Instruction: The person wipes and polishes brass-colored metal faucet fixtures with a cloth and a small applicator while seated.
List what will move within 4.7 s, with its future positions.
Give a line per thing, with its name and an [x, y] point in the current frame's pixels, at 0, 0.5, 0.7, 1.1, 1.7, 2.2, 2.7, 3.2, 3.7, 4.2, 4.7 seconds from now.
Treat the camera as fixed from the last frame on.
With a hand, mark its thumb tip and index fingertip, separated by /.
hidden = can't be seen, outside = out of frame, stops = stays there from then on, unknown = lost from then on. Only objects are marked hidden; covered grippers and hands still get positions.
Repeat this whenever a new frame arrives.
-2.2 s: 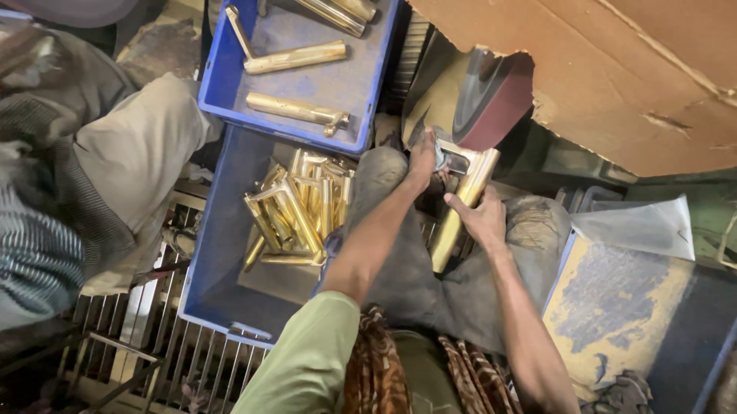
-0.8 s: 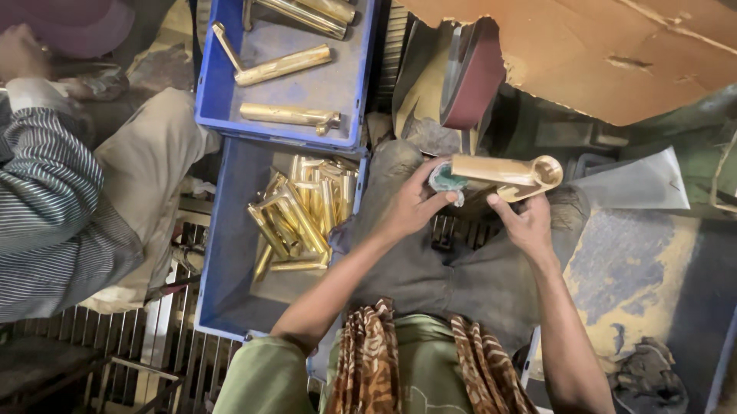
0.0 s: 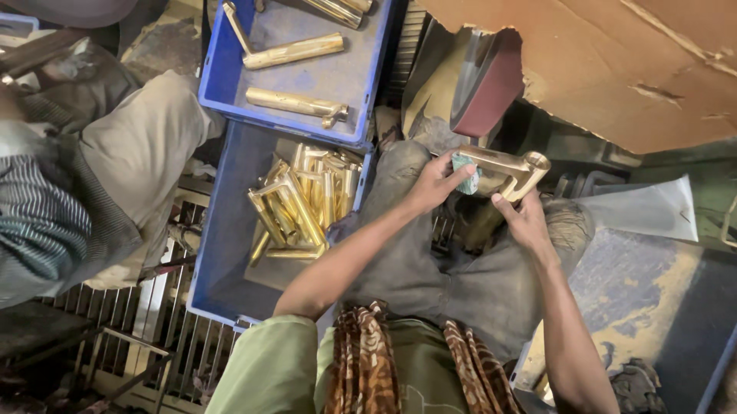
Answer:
brass faucet body with spout: [512, 190] [507, 187] [505, 186] [500, 188] [498, 188] [505, 189] [507, 187] [500, 187] [501, 187] [502, 184] [487, 187]
teal cloth pad: [465, 173] [464, 167] [466, 165] [464, 162] [465, 156] [468, 161] [470, 160] [463, 159] [465, 157] [464, 159] [452, 155]
left hand: [471, 168]/[476, 153] [467, 160]/[474, 153] [467, 157]/[474, 156] [463, 150]/[469, 151] [465, 144]/[470, 145] [467, 148]/[473, 150] [471, 148]/[476, 150] [465, 146]/[469, 150] [465, 145]/[471, 147] [462, 146]/[468, 149] [454, 142]/[458, 147]
right hand: [494, 197]/[507, 171] [487, 195]/[508, 168] [487, 193]/[507, 168] [483, 191]/[500, 170] [485, 187]/[492, 178] [488, 190]/[502, 170] [490, 188]/[505, 169] [485, 189]/[495, 176] [486, 187]/[496, 175] [484, 186]/[502, 165] [475, 186]/[482, 181]

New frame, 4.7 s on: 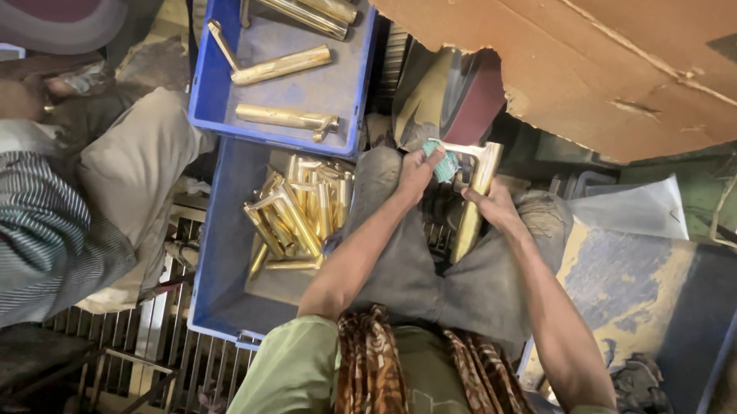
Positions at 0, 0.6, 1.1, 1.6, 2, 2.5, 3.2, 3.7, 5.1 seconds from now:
brass faucet body with spout: [478, 193] [473, 193] [476, 191] [471, 184] [465, 192] [502, 204] [550, 267] [533, 292] [511, 191]
teal cloth pad: [441, 162] [436, 165] [437, 167] [432, 157] [427, 162] [440, 214] [466, 283] [442, 245] [446, 186]
left hand: [442, 149]/[447, 154] [435, 152]/[441, 153] [434, 153]/[441, 157] [429, 145]/[435, 147] [426, 149]/[432, 152] [442, 215]/[441, 194] [473, 294]/[475, 263] [453, 252]/[454, 235] [456, 194]/[458, 166]
right hand: [465, 192]/[472, 187] [459, 193]/[464, 185] [460, 191]/[472, 176] [457, 187]/[466, 176] [452, 192]/[459, 183] [477, 218]/[494, 190] [520, 261]/[538, 240] [524, 295]/[513, 261] [504, 205]/[513, 172]

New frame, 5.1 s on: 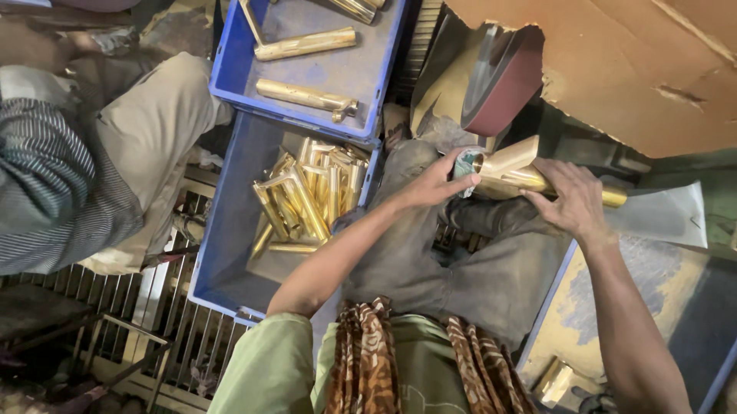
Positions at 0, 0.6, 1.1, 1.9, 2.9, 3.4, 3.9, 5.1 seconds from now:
brass faucet body with spout: [532, 179] [530, 159] [524, 148] [525, 156] [525, 153] [530, 172] [532, 225] [590, 278]
teal cloth pad: [466, 170] [471, 158] [471, 155] [468, 155] [465, 155] [459, 163] [478, 212] [545, 291]
left hand: [476, 179]/[480, 151] [482, 162]/[483, 139] [481, 152]/[480, 134] [478, 145]/[480, 151] [472, 145]/[480, 146] [466, 154]/[472, 160] [488, 205]/[495, 204] [566, 300]/[569, 302]
right hand: [523, 193]/[536, 161] [518, 174]/[531, 142] [516, 164]/[527, 135] [510, 169]/[521, 138] [514, 162]/[525, 154] [513, 158]/[511, 186] [514, 248]/[540, 227] [567, 226]/[595, 234]

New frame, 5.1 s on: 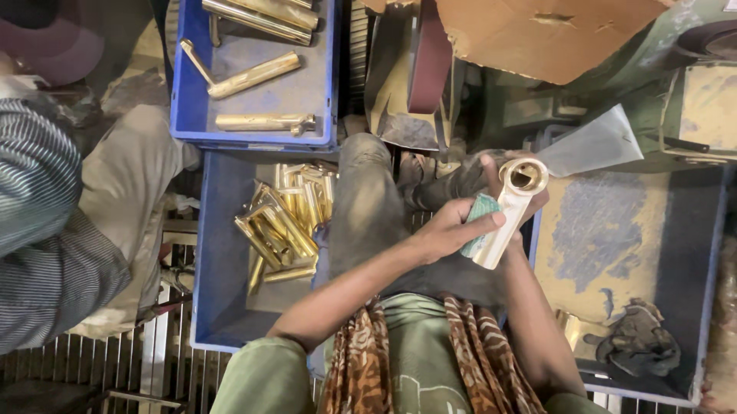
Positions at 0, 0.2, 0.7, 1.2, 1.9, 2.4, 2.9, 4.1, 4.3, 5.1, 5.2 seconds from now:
brass faucet body with spout: [516, 198] [513, 202] [495, 233] [490, 189] [471, 178] [474, 137] [473, 125] [438, 182] [433, 182] [446, 182] [445, 185]
teal cloth pad: [480, 219] [470, 204] [449, 203] [416, 183] [413, 180] [416, 142] [416, 136] [364, 179] [366, 182] [378, 209] [379, 212]
left hand: [496, 218]/[505, 225] [486, 215]/[490, 222] [461, 217]/[454, 219] [410, 165]/[424, 170] [412, 160]/[425, 166] [413, 121]/[426, 132] [410, 118]/[424, 126] [350, 162]/[374, 166] [355, 166]/[379, 167] [379, 199]/[386, 195] [378, 200]/[385, 197]
right hand: [488, 160]/[511, 160] [494, 179]/[518, 173] [492, 231]/[492, 212] [480, 186]/[489, 175] [460, 183]/[466, 161] [463, 141]/[464, 117] [461, 130]/[460, 108] [445, 195]/[441, 166] [443, 198]/[441, 168] [437, 192]/[438, 168] [436, 194]/[437, 172]

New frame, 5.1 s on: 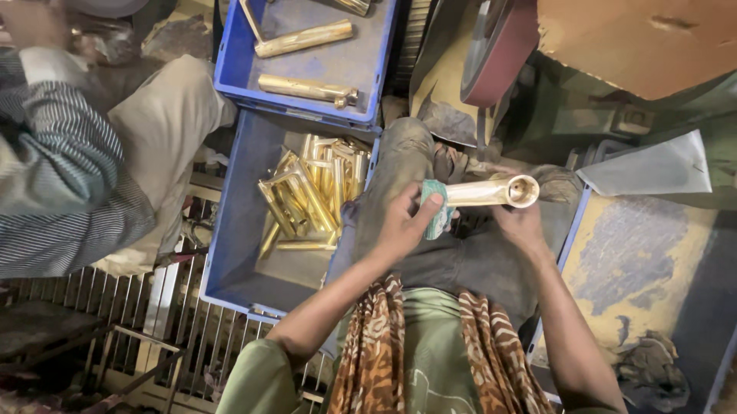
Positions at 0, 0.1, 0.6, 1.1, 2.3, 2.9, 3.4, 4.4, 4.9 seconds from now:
brass faucet body with spout: [507, 192] [505, 195] [492, 195] [464, 173] [405, 204] [352, 195] [306, 212] [268, 198] [268, 198]
teal cloth pad: [434, 208] [434, 211] [432, 235] [407, 229] [343, 209] [314, 211] [284, 204] [317, 240] [328, 236]
left hand: [439, 199]/[443, 195] [438, 200]/[441, 196] [438, 212]/[450, 222] [400, 202]/[423, 216] [338, 197]/[349, 197] [328, 199]/[326, 188] [301, 206]/[291, 204] [326, 237]/[316, 241] [339, 234]/[328, 239]
right hand: [490, 199]/[497, 174] [488, 201]/[494, 178] [488, 207]/[481, 176] [456, 192]/[463, 163] [402, 227]/[372, 210] [347, 249]/[338, 193] [373, 237]/[366, 208] [374, 233]/[368, 206] [376, 228]/[370, 204]

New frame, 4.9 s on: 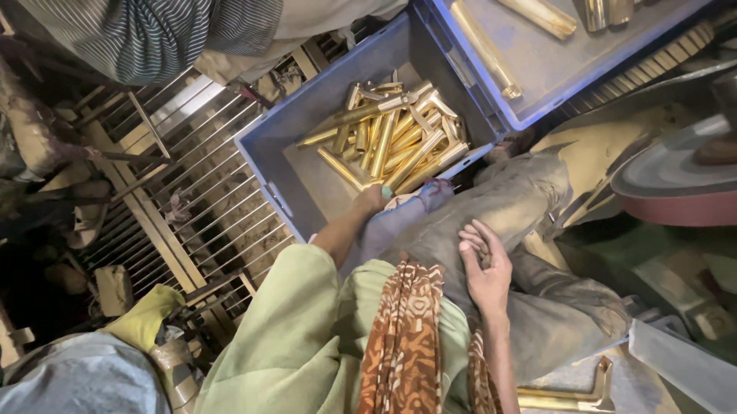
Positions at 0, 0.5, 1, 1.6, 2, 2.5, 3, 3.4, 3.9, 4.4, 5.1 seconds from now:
teal cloth pad: [386, 192] [387, 191] [386, 188] hidden hidden hidden hidden [342, 117] hidden hidden [504, 232]
brass faucet body with spout: [383, 143] [383, 143] [383, 143] [383, 143] [383, 143] [396, 139] [400, 114] [371, 78] [379, 108] stops
left hand: [397, 199]/[382, 193] [398, 198]/[384, 192] [395, 196]/[383, 190] [395, 179]/[380, 173] [391, 162]/[382, 154] [403, 166]/[392, 165] [411, 144]/[398, 147] [374, 120]/[365, 117] [378, 172]/[370, 173] [513, 192]/[504, 174] [522, 250]/[509, 217]
right hand: [464, 246]/[476, 223] [497, 262]/[507, 247] [497, 260]/[504, 246] [516, 239]/[527, 225] [501, 194]/[505, 189] [496, 187]/[498, 183] [498, 196]/[500, 192] [496, 196]/[499, 191] [500, 215]/[502, 211] [516, 250]/[520, 240] [526, 292]/[536, 277]

